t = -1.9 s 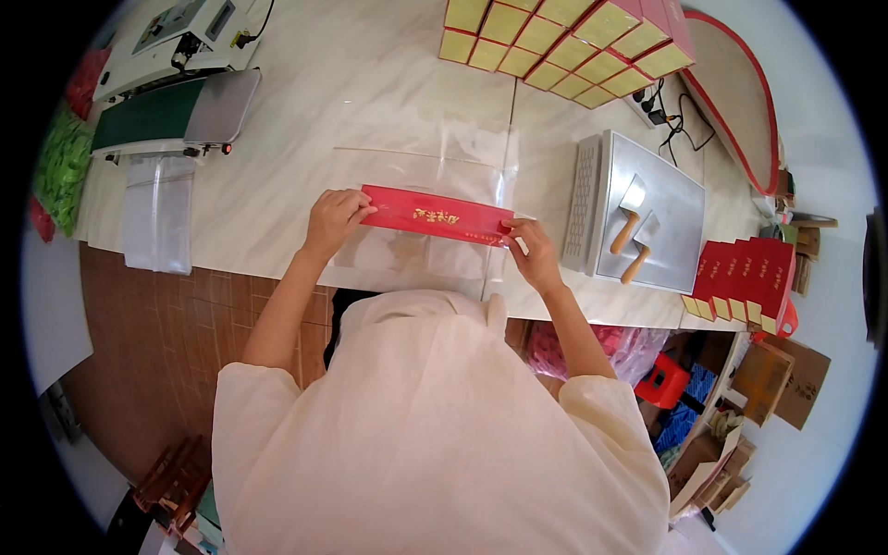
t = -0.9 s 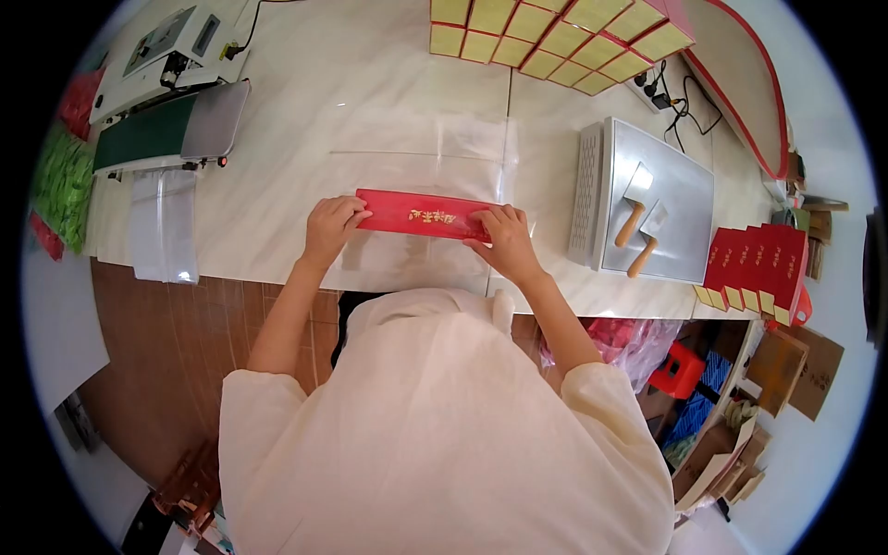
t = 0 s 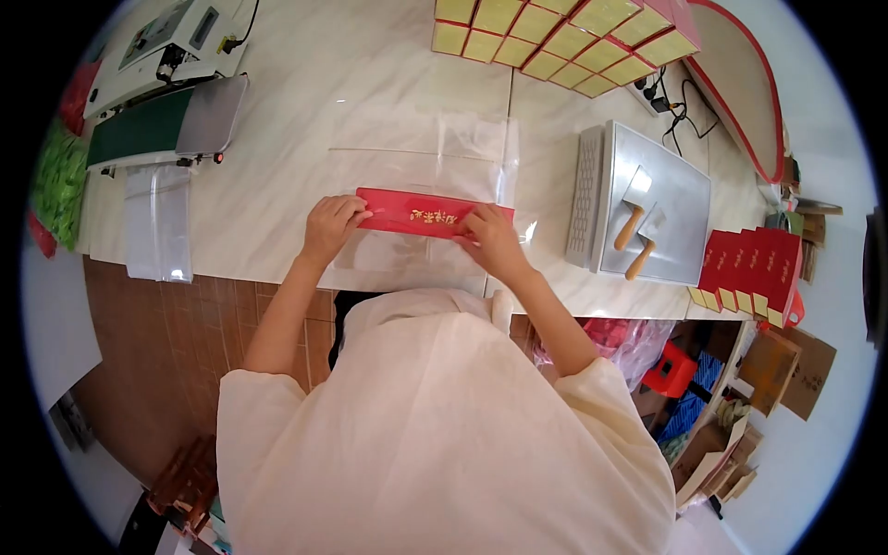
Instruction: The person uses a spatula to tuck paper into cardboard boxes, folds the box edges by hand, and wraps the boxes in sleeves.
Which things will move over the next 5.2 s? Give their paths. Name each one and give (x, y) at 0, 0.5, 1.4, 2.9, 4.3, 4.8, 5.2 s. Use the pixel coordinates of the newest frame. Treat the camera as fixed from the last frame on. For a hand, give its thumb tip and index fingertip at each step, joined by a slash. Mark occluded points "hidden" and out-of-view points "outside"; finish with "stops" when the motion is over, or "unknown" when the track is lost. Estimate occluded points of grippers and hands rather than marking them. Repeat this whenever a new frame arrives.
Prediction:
left hand: (368, 213)/(358, 209) (369, 212)/(358, 209) (372, 208)/(359, 208) (370, 205)/(362, 201) (379, 212)/(381, 185) (388, 205)/(384, 189) (386, 204)/(382, 189)
right hand: (458, 240)/(466, 233) (491, 232)/(500, 230) (491, 229)/(500, 225) (472, 237)/(471, 185) (407, 226)/(396, 203) (534, 202)/(538, 188) (618, 217)/(630, 228)

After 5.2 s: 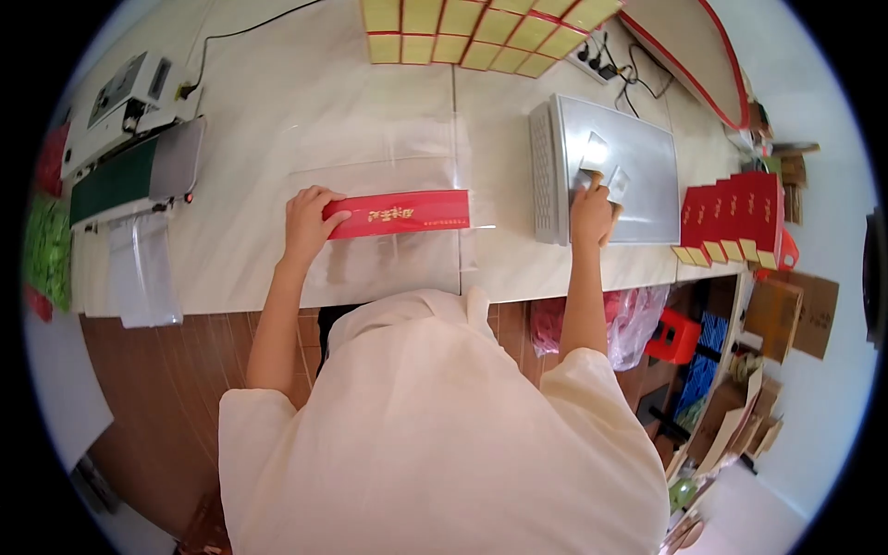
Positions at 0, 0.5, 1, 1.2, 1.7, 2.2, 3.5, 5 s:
long red box with gold ends: (397, 214) (393, 212) (390, 218) (390, 217) (385, 215) (390, 214) (367, 214) (369, 215)
clear plastic wrapping film: (397, 214) (393, 212) (390, 218) (390, 217) (385, 215) (390, 214) (367, 214) (367, 215)
metal spatula with wooden handle: (592, 168) (408, 236) (419, 199) (426, 191) (416, 228) (445, 239) (361, 241) (395, 250)
left hand: (344, 214)/(338, 200) (344, 215)/(339, 201) (345, 215)/(340, 200) (345, 215)/(341, 202) (347, 214)/(342, 200) (347, 216)/(342, 200) (300, 226)/(309, 226) (305, 214)/(310, 225)
right hand: (579, 186)/(594, 195) (438, 235)/(431, 224) (444, 205)/(443, 194) (447, 200)/(449, 191) (425, 253)/(434, 244) (443, 261)/(457, 266) (385, 247)/(383, 232) (394, 270)/(408, 271)

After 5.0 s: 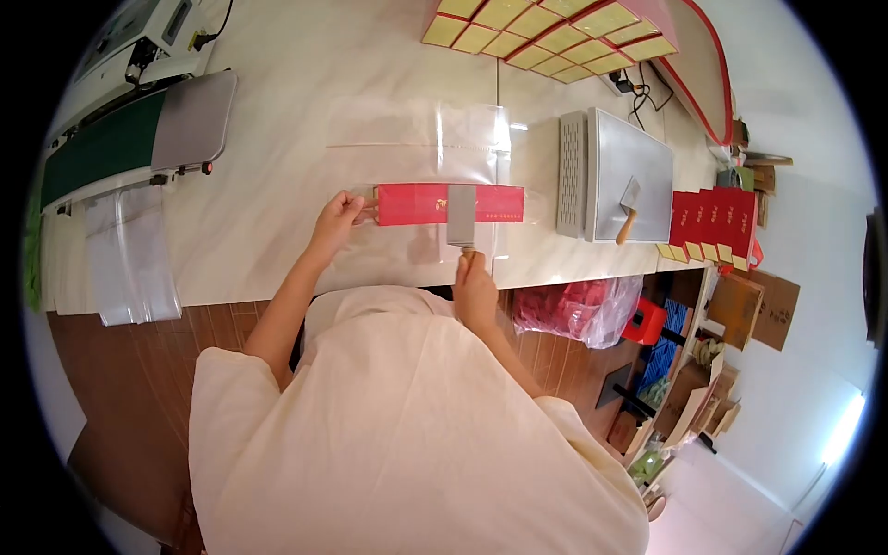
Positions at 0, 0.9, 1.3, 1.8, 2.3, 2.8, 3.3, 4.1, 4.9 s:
long red box with gold ends: (444, 204) (445, 205) (449, 202) (450, 203) (452, 205) (455, 205) (460, 204) (472, 201) (460, 204)
clear plastic wrapping film: (441, 204) (442, 205) (446, 203) (447, 203) (449, 204) (455, 205) (460, 204) (472, 201) (460, 204)
metal spatula with wooden handle: (462, 240) (477, 241) (397, 232) (375, 200) (478, 237) (515, 232) (618, 199) (621, 175) (621, 175)
right hand: (459, 259)/(469, 260) (472, 261)/(483, 262) (395, 253)/(410, 254) (381, 222)/(394, 220) (477, 254)/(488, 258) (515, 247)/(524, 255) (620, 207)/(622, 210) (522, 196)/(514, 199) (531, 198)/(521, 202)

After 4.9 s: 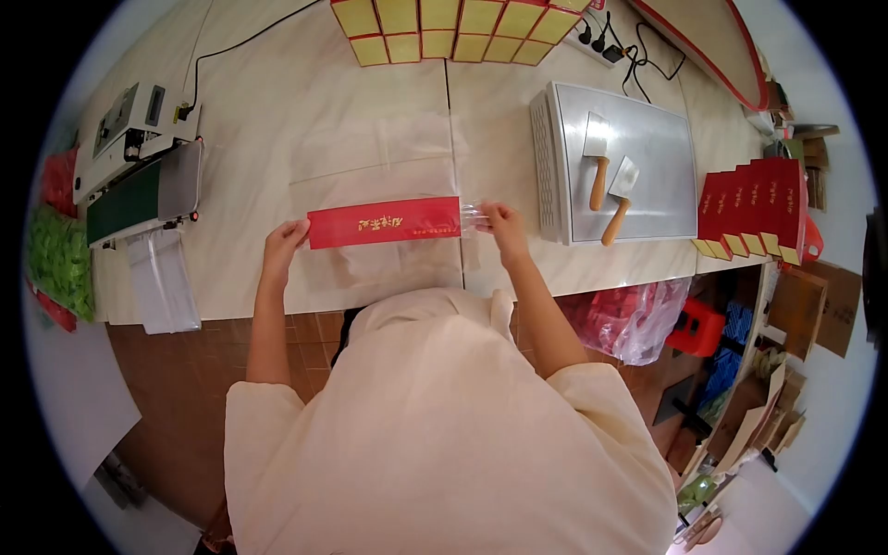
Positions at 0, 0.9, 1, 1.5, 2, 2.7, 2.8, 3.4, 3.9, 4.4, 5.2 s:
long red box with gold ends: (384, 222) (365, 224) (366, 223) (339, 219) (373, 207) (382, 209) (378, 208) (364, 204) (349, 191) (357, 197) (363, 200)
clear plastic wrapping film: (384, 222) (365, 224) (366, 223) (339, 219) (373, 207) (382, 209) (378, 208) (364, 204) (349, 191) (357, 203) (363, 200)
metal spatula with wooden handle: (622, 196) (622, 196) (622, 196) (622, 196) (622, 196) (606, 211) (570, 224) (459, 235) (410, 224) (410, 231) (433, 258)
left hand: (305, 221)/(309, 224) (279, 246)/(300, 241) (289, 251)/(309, 246) (246, 223)/(285, 178) (275, 184)/(264, 166) (368, 203)/(355, 207) (362, 201)/(351, 204) (358, 200)/(346, 198) (344, 237)/(339, 226) (349, 207)/(336, 204) (352, 200)/(346, 196)
right hand: (482, 203)/(474, 209) (374, 244)/(363, 193) (372, 243)/(361, 198) (386, 240)/(395, 190) (602, 198)/(620, 188) (604, 220)/(608, 219) (568, 235)/(576, 227) (478, 249)/(490, 244) (428, 233)/(441, 228) (426, 241)/(442, 240) (450, 268)/(464, 259)

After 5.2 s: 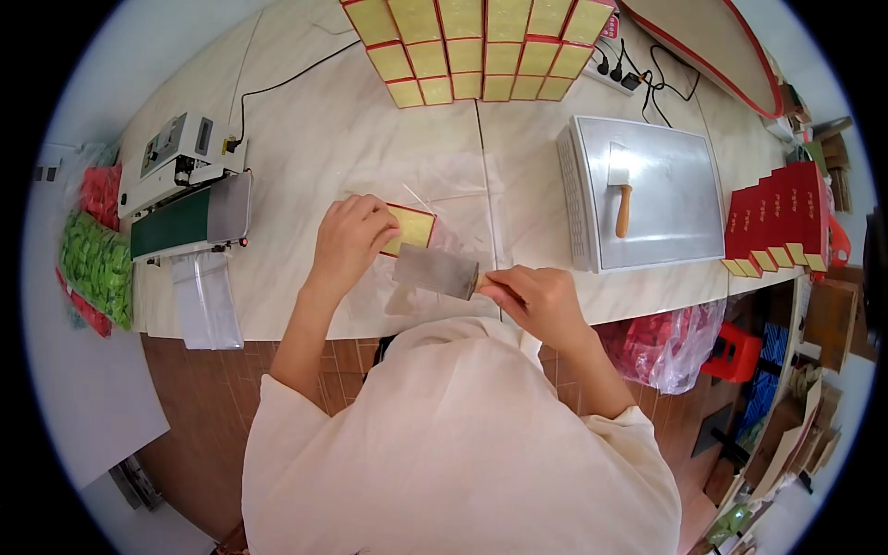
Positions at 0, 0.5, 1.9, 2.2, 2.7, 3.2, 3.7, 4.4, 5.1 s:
long red box with gold ends: (405, 230) (395, 228) (392, 231) (404, 217) (510, 227) (463, 239) (446, 220) stops
clear plastic wrapping film: (405, 230) (395, 228) (392, 231) (404, 217) (510, 227) (463, 239) (446, 220) stops
metal spatula with wooden handle: (622, 185) (622, 185) (622, 185) (622, 185) (622, 185) (622, 185) (622, 185) (620, 187) (538, 274)
metal spatula with wooden handle: (466, 279) (455, 247) (655, 206) (663, 229) stops
left hand: (395, 231)/(390, 227) (389, 223)/(383, 213) (370, 248)/(339, 193) (400, 241)/(368, 188) (503, 271)/(475, 227) (398, 228)/(422, 206) (379, 206)/(372, 181) (482, 251)/(461, 248) (443, 228)/(437, 225)
right hand: (483, 290)/(496, 282) (473, 257)/(484, 251) (662, 218)/(651, 228) (666, 236)/(664, 243) (491, 271)/(528, 222) (461, 279)/(502, 230) (509, 237)/(544, 184) (620, 199)/(628, 203) (556, 294)/(565, 282)

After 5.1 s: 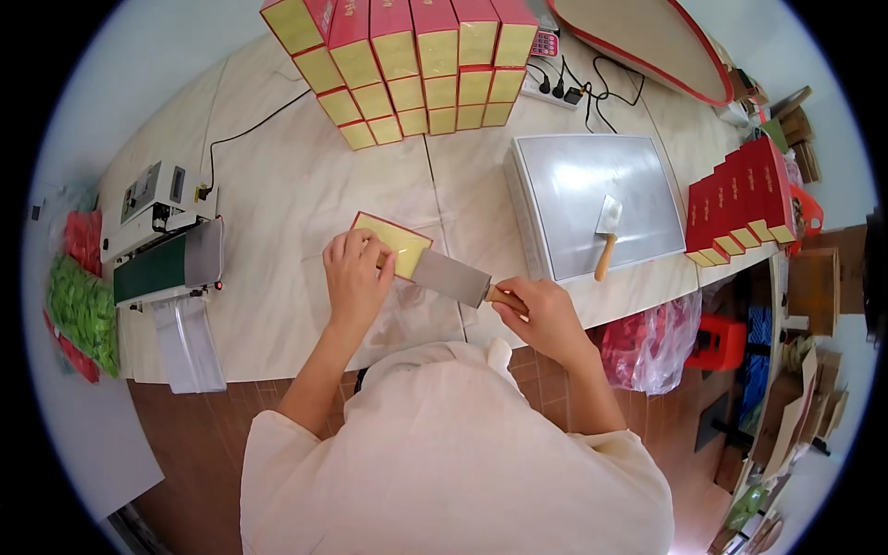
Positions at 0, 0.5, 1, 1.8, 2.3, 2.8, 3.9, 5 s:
metal spatula with wooden handle: (475, 287) (448, 266) (446, 261) (440, 249) (411, 264) (410, 266) (416, 288) (468, 294)
left hand: (389, 256)/(383, 254) (377, 254)/(380, 249) (378, 250)/(379, 249) (349, 259)/(357, 247) (365, 271)/(372, 246) (384, 249)/(382, 245) (384, 236)/(378, 233) (330, 212)/(376, 203)
right hand: (498, 305)/(504, 292) (468, 283)/(478, 274) (469, 275)/(473, 270) (463, 267)/(468, 255) (433, 280)/(436, 268) (430, 275)/(433, 268) (442, 291)/(446, 281) (491, 306)/(497, 294)

